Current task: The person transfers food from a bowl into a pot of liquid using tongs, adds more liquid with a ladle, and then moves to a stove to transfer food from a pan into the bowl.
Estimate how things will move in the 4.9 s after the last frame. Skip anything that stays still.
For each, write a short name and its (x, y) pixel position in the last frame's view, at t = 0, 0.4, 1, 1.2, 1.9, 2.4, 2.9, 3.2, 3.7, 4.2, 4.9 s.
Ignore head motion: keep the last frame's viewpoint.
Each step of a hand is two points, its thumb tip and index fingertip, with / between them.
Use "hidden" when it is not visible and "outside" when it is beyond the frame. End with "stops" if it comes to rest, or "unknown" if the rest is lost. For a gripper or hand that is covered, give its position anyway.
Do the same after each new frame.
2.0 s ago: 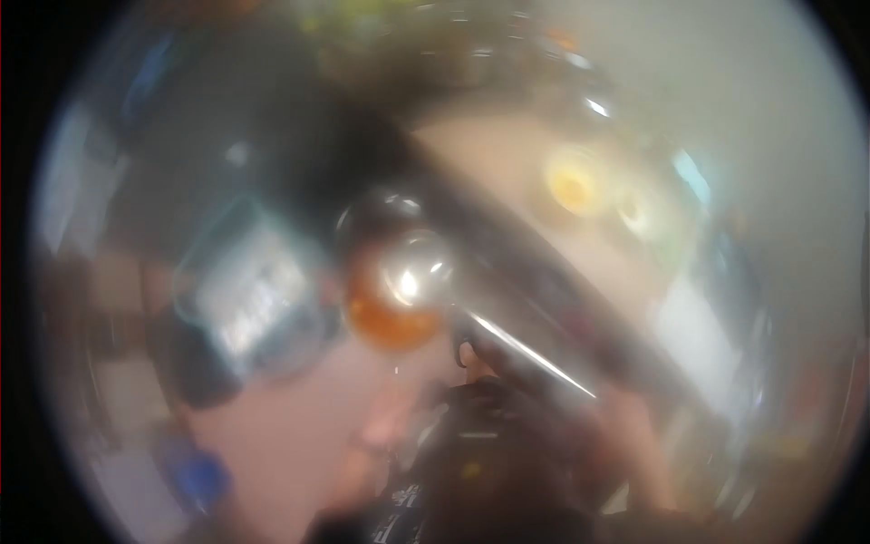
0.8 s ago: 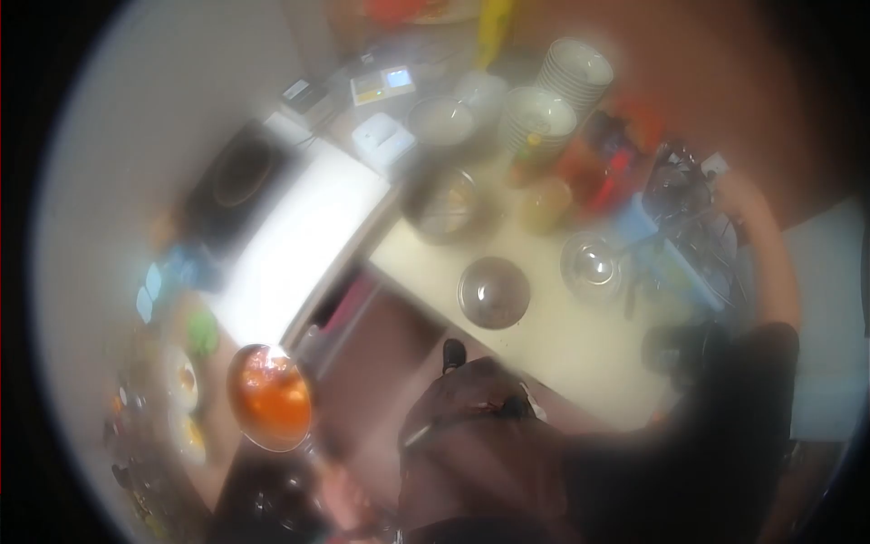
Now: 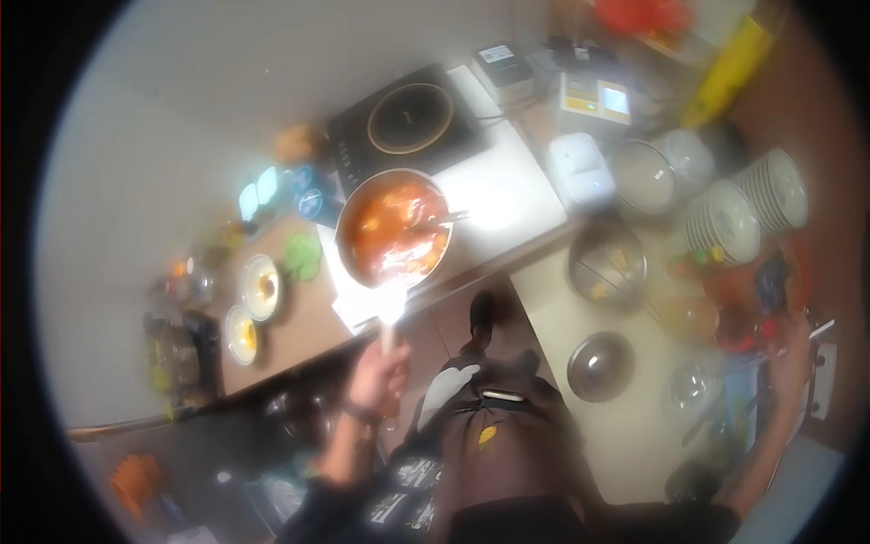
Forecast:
saucepan of red soup with wooden handle: (393, 234) (383, 125) (387, 98) (388, 98) (400, 107) (400, 107) (400, 107) (400, 107) hidden hidden hidden
metal tongs: (618, 276) (618, 276) (618, 276) (618, 276) (618, 276) (618, 276) (627, 352) (573, 501) outside outside hidden
steel bowl: (608, 265) (608, 265) (608, 265) (608, 265) (608, 265) (608, 265) (608, 267) (599, 335) outside outside outside
left hand: (407, 349)/(402, 349) (391, 216)/(388, 220) (400, 167)/(397, 172) (403, 159)/(406, 164) (357, 149)/(350, 149) (319, 152)/(314, 163) (574, 260)/(569, 257) (568, 322)/(568, 321) outside outside outside
right hand: (778, 344)/(789, 318) (680, 394)/(690, 376) (664, 365)/(674, 349) (655, 358)/(666, 342) (633, 345)/(644, 328) (636, 310)/(650, 289) (620, 415)/(628, 416) (536, 519)/(527, 516) outside outside unknown

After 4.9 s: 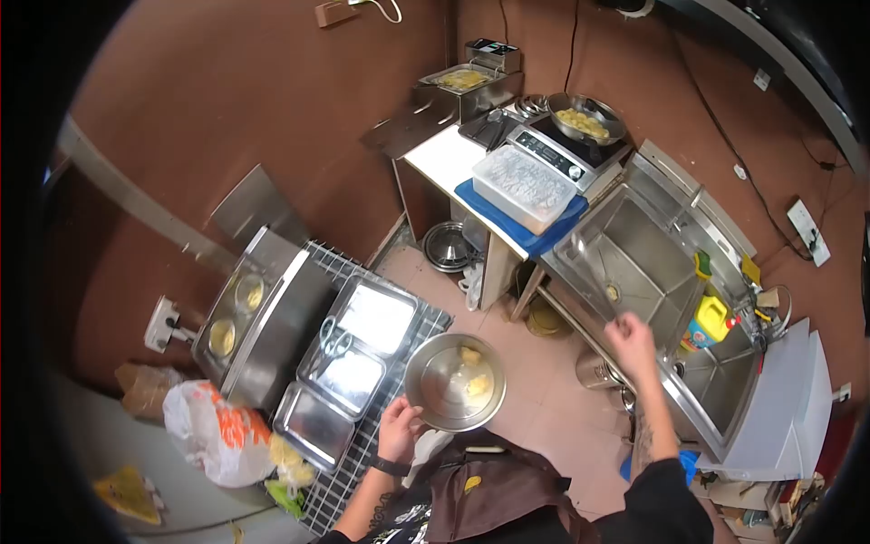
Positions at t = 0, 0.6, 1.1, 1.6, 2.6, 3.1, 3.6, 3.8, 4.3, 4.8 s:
metal tongs: (601, 288) (591, 97) (548, 117) (572, 81) (524, 161) (603, 112) (596, 125) (602, 119) (595, 105) (582, 116)
steel bowl: (454, 382) (456, 233) (382, 172) (396, 187) (414, 157) (460, 133) (499, 121) (521, 116) (534, 117) (533, 116)
glass lid with black handle: (598, 109) (587, 82) (543, 100) (569, 87) (526, 170) (530, 177) stops
left hand: (420, 408)/(413, 410) (439, 242)/(435, 242) (378, 173)/(375, 171) (390, 192)/(389, 191) (403, 161)/(402, 162) (445, 128)/(444, 128) (487, 112)/(485, 111) (506, 105)/(506, 104) (522, 107)/(521, 105) (522, 105)/(521, 105)
right hand: (610, 327)/(618, 331) (605, 111)/(612, 107) (566, 120)/(566, 116) (591, 100)/(595, 95) (551, 167)/(554, 156) (621, 123)/(624, 120) (618, 126)/(614, 128) (624, 122)/(622, 122) (615, 109)/(613, 107) (603, 120)/(602, 125)

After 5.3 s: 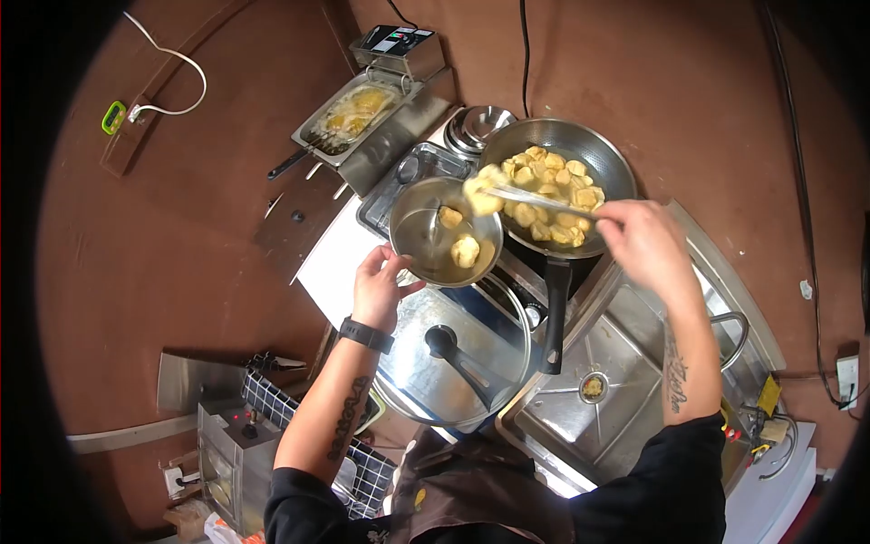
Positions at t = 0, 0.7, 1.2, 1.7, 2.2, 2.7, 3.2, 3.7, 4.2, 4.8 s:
metal tongs: (544, 203) (570, 207) (571, 211) (506, 234) (588, 210) (592, 211) (593, 200) (567, 222) (545, 224) (583, 222)
right hand: (606, 224)/(602, 220) (610, 215)/(611, 216) (618, 222)/(612, 216) (573, 246)/(573, 238) (628, 226)/(630, 232) (633, 223)/(629, 225) (637, 216)/(640, 222) (612, 232)/(604, 229) (601, 234)/(601, 225) (628, 235)/(625, 236)

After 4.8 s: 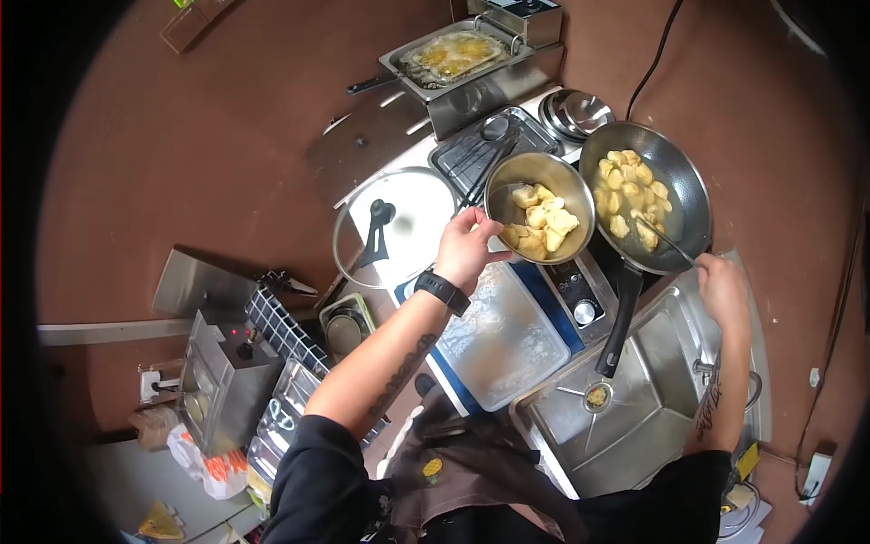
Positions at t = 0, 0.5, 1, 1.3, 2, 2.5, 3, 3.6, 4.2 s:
metal tongs: (669, 241) (635, 219) (649, 218) (658, 218) (675, 213) (671, 210) (683, 220) (673, 232) (654, 295)
steel bowl: (540, 208) (539, 208) (536, 210) (537, 212) (547, 215) (547, 215) (550, 218) (550, 222) (521, 256)
left hand: (498, 223)/(490, 227) (497, 222)/(490, 227) (491, 225)/(484, 229) (492, 226)/(485, 230) (500, 233)/(492, 235) (501, 230)/(493, 231) (501, 232)/(495, 234) (503, 238)/(496, 240) (463, 278)/(456, 284)
right hand: (704, 268)/(700, 267) (681, 255)/(682, 240) (675, 240)/(673, 240) (690, 245)/(687, 239) (687, 225)/(687, 224) (705, 251)/(699, 239) (705, 243)/(705, 239) (706, 268)/(701, 257) (620, 314)/(611, 307)

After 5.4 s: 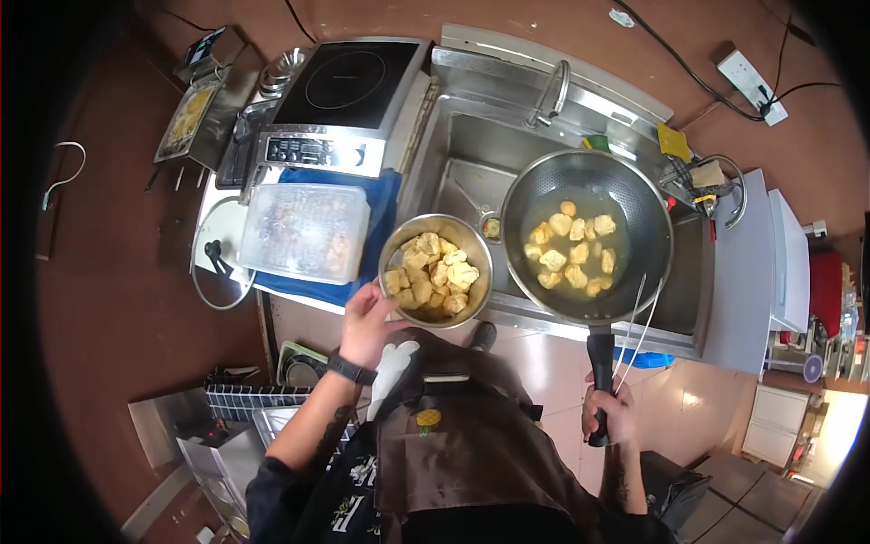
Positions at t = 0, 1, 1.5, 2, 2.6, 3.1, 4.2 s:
metal tongs: (633, 335) (679, 306) (678, 306) (647, 332) (514, 310) hidden outside
steel bowl: (435, 271) (562, 231) (568, 237) (490, 244) (304, 261) (256, 375) outside
large frying pan with black handle: (586, 237) (641, 227) (633, 202) (575, 195) (441, 90) (333, 74) hidden
left hand: (394, 299)/(387, 299) (550, 243)/(546, 246) (540, 248)/(536, 250) (467, 258)/(458, 265) (295, 290)/(286, 303) (281, 415)/(282, 425) outside
right hand: (596, 394)/(591, 378) (649, 367)/(648, 353) (649, 364)/(654, 357) (612, 379)/(618, 370) (509, 245)/(493, 232) (394, 118)/(383, 124) outside/(409, 543)

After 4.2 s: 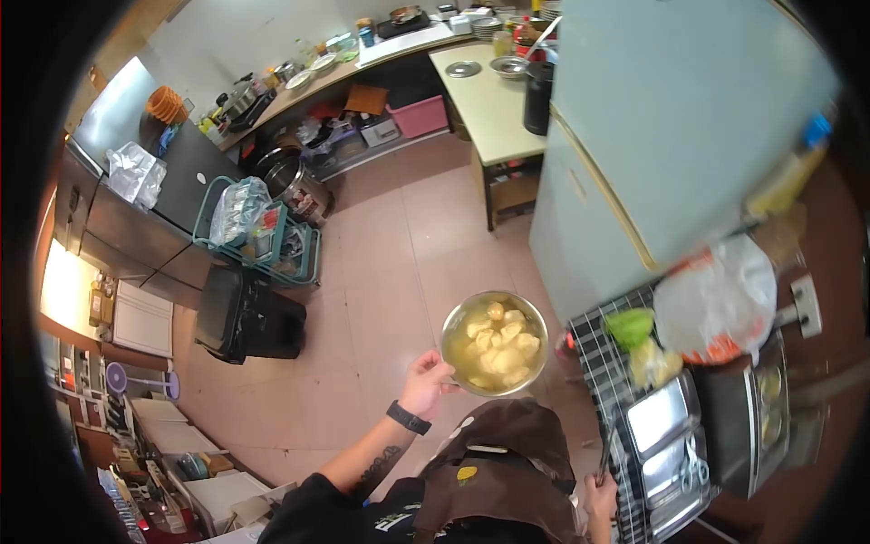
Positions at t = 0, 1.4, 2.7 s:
metal tongs: (606, 452) (480, 64) (439, 44)
steel bowl: (495, 343) (412, 37) (460, 29)
small steel lid: (462, 69) (448, 38) (455, 33)
left hand: (453, 367)/(445, 368) (397, 51)/(394, 50) (424, 50)/(426, 57)
right hand: (591, 477)/(593, 481) (466, 65)/(468, 69) (450, 36)/(449, 35)

